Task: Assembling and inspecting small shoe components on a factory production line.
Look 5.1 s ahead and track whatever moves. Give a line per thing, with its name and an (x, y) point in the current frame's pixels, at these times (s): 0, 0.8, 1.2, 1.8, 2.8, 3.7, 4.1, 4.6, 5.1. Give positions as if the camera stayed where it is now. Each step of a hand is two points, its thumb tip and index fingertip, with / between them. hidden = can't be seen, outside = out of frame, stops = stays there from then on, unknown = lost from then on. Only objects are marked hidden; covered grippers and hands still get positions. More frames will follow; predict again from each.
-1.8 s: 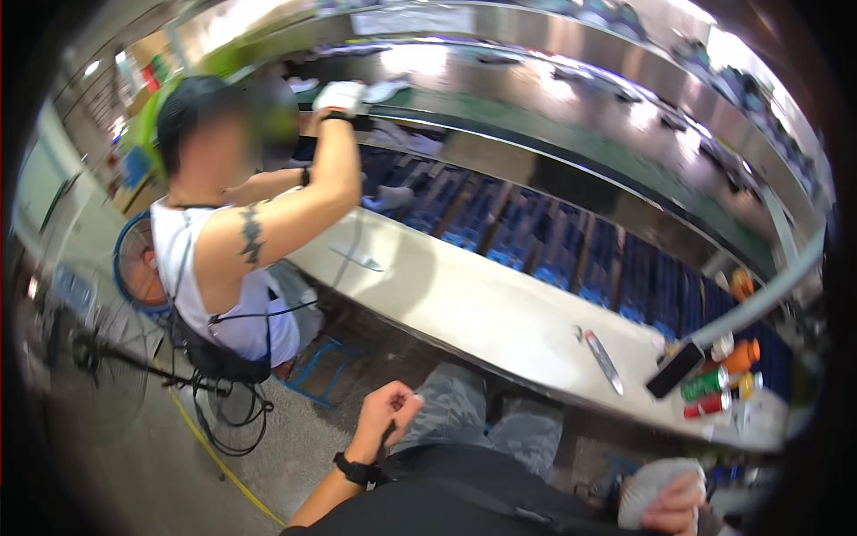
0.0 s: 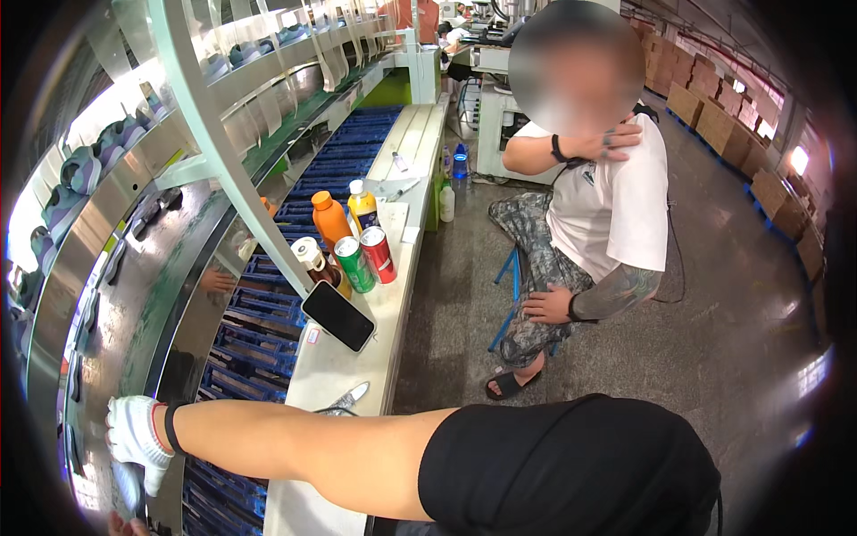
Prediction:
light blue shoe upper: hidden hidden hidden (316, 505) (299, 529) (291, 524) (289, 533) (359, 492) (346, 516)
white and purple shoe sole: hidden hidden hidden hidden (140, 463) (196, 455) (334, 468) (335, 436) (381, 511)
left hand: (145, 523)/(141, 524) outside/(235, 532) outside outside/(299, 535) (346, 497)/(309, 485) (314, 493)/(297, 495) (311, 493)/(296, 489) (367, 489)/(348, 479) (362, 523)/(341, 524)
right hand: (153, 487)/(132, 445) (156, 493)/(136, 447) (156, 498)/(134, 453) (156, 495)/(134, 449) (146, 477)/(145, 455) (235, 477)/(216, 472) (365, 462)/(346, 464) (347, 438)/(338, 429) (381, 502)/(371, 497)

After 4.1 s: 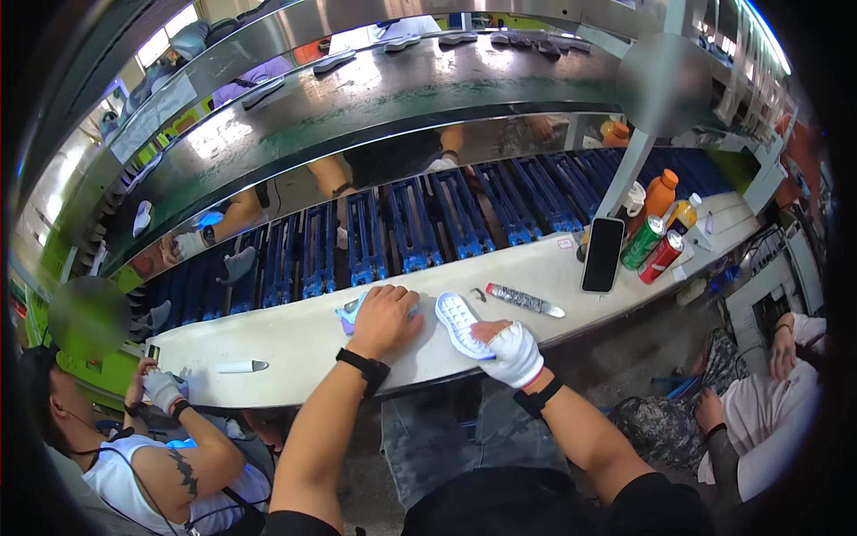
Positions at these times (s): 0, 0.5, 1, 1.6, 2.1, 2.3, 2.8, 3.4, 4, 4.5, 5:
light blue shoe upper: (359, 314) (467, 358) (432, 358) (444, 368) (435, 364) (444, 360) (438, 363) (415, 388) (451, 366) (448, 357) (445, 347)
white and purple shoe sole: (462, 326) (502, 311) (468, 387) (456, 393) (446, 385) (458, 376) (449, 374) (422, 409) (463, 380) (462, 371) (461, 362)
left hand: (417, 317)/(414, 302) (474, 364)/(477, 342) (431, 376)/(420, 357) (451, 399)/(427, 393) (443, 393)/(419, 391) (446, 391)/(433, 374) (460, 395)/(429, 340) (430, 420)/(404, 378) (450, 394)/(416, 358) (453, 352)/(437, 346) (448, 378)/(449, 350)
right hand: (482, 350)/(475, 335) (507, 322)/(511, 310) (484, 382)/(474, 371) (456, 403)/(471, 383) (450, 400)/(470, 383) (456, 390)/(461, 361) (453, 371)/(441, 357) (441, 411)/(449, 394) (469, 383)/(469, 370) (476, 328)/(467, 309) (466, 373)/(465, 352)

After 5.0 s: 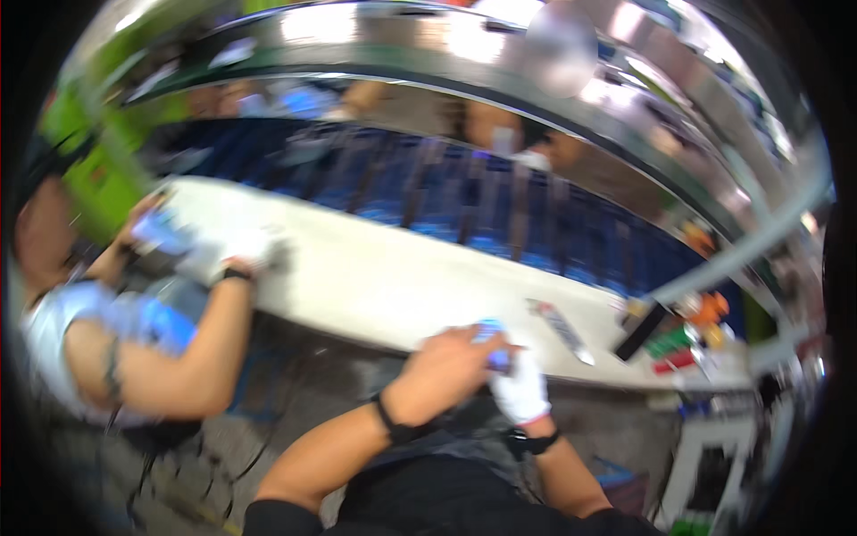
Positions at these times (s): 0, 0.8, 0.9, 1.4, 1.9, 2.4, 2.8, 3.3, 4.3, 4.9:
light blue shoe upper: (490, 338) (515, 353) (515, 354) (509, 348) (496, 345) (467, 352) (479, 324) (486, 318) (497, 307) (502, 320)
white and purple shoe sole: (497, 359) (523, 381) (524, 384) (513, 384) (500, 365) (480, 363) (481, 333) hidden hidden (488, 325)
left hand: (483, 369)/(500, 345) (506, 390)/(504, 374) (504, 395)/(500, 380) (494, 389)/(494, 367) (477, 378)/(469, 359) (448, 356)/(470, 333) (471, 346)/(479, 317) (488, 327)/(490, 299) (500, 325)/(500, 295) (502, 336)/(504, 313)
right hand: (488, 370)/(499, 351) (498, 389)/(528, 355) (495, 394)/(528, 358) (494, 403)/(522, 371) (479, 370)/(494, 356) (535, 328)/(512, 326) (464, 338)/(478, 303) (511, 305)/(506, 300) (517, 297)/(511, 290) (526, 313)/(516, 304)

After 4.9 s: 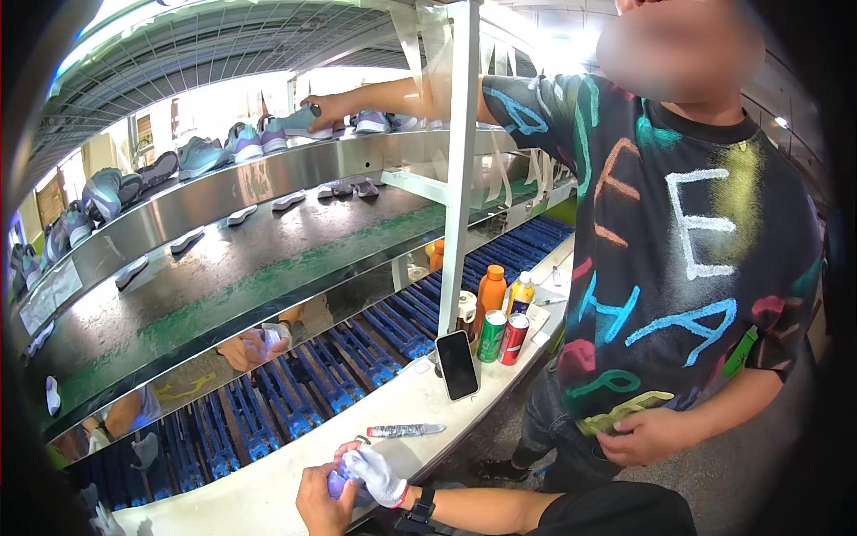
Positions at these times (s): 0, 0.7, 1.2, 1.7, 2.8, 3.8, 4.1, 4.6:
light blue shoe upper: (340, 474) (339, 472) (333, 474) (335, 481) (328, 474) (359, 475) (369, 507) (337, 511)
white and purple shoe sole: (336, 486) (333, 484) (328, 484) (328, 493) (341, 460) (371, 469) (389, 514) (355, 523)
left hand: (352, 483)/(334, 471) (353, 483)/(333, 467) (344, 485)/(327, 468) (344, 490)/(323, 474) (343, 484)/(312, 462) (367, 494)/(335, 461) (387, 523)/(345, 495) (360, 532)/(313, 503)
right hand: (348, 454)/(339, 454) (341, 456)/(334, 457) (337, 457)/(330, 457) (336, 466)/(330, 465) (338, 425)/(329, 432) (366, 474)/(347, 446) (381, 517)/(358, 485) (366, 516)/(339, 490)

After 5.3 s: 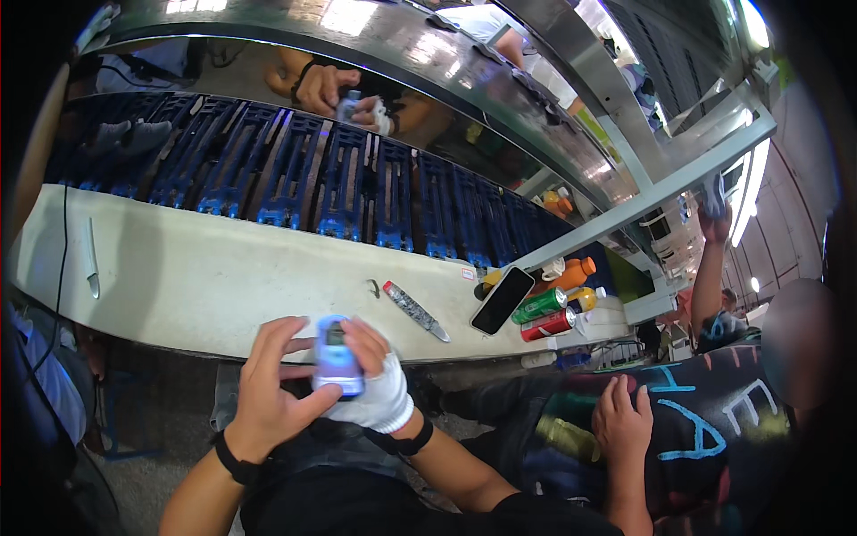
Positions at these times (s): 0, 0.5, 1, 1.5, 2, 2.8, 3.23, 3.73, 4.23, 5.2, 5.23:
light blue shoe upper: (336, 352) (366, 317) outside hidden hidden hidden hidden hidden hidden hidden hidden
white and purple shoe sole: (339, 386) (369, 340) outside hidden hidden hidden hidden hidden hidden hidden hidden
white and purple shoe sole: hidden hidden hidden hidden hidden hidden hidden (121, 17) (200, 10) (382, 50) (382, 50)
left hand: (329, 376)/(306, 323) (304, 314)/(294, 321) (311, 318)/(299, 324) (308, 327)/(296, 330) (308, 334)/(296, 336) (175, 77)/(171, 68) (107, 37)/(101, 36) unknown
right hand: (320, 391)/(344, 332) (353, 346)/(400, 282) outside (387, 69)/(406, 74) (384, 91)/(406, 72) (404, 101)/(423, 81) (388, 102)/(409, 81) (393, 95)/(413, 75) (376, 97)/(401, 76) (354, 107)/(393, 78) (353, 107)/(391, 78)

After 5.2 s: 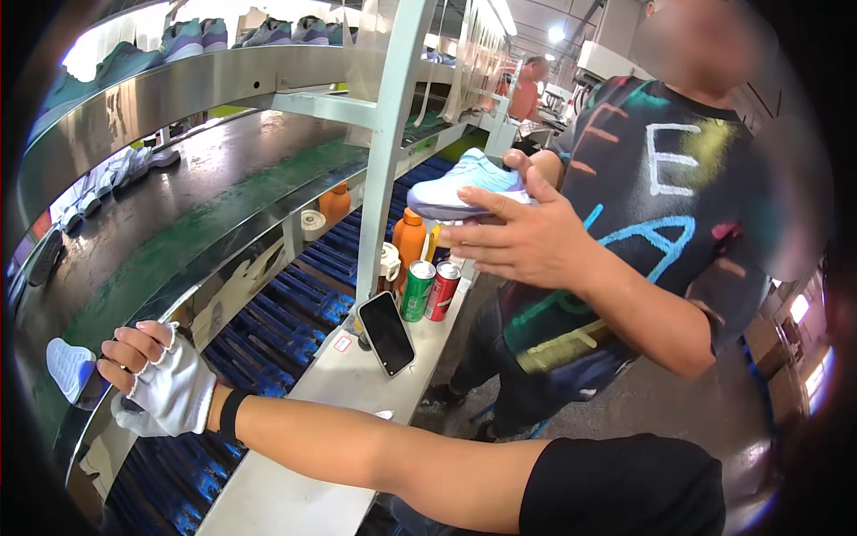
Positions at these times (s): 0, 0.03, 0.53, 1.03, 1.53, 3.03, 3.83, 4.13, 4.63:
light blue shoe upper: hidden hidden hidden hidden (236, 534) outside (341, 535) (352, 532) (354, 525)
white and purple shoe sole: (74, 371) (74, 371) (74, 371) (74, 371) (74, 371) (99, 382) outside outside outside
left hand: (124, 484)/(107, 458) (124, 485)/(106, 459) (128, 514)/(104, 495) unknown
right hand: (125, 399)/(105, 353) (125, 400)/(105, 354) (126, 399)/(107, 359) (124, 406)/(102, 362) (128, 403)/(107, 352) (156, 392)/(146, 377) outside/(387, 529) outside/(387, 528) outside/(395, 518)

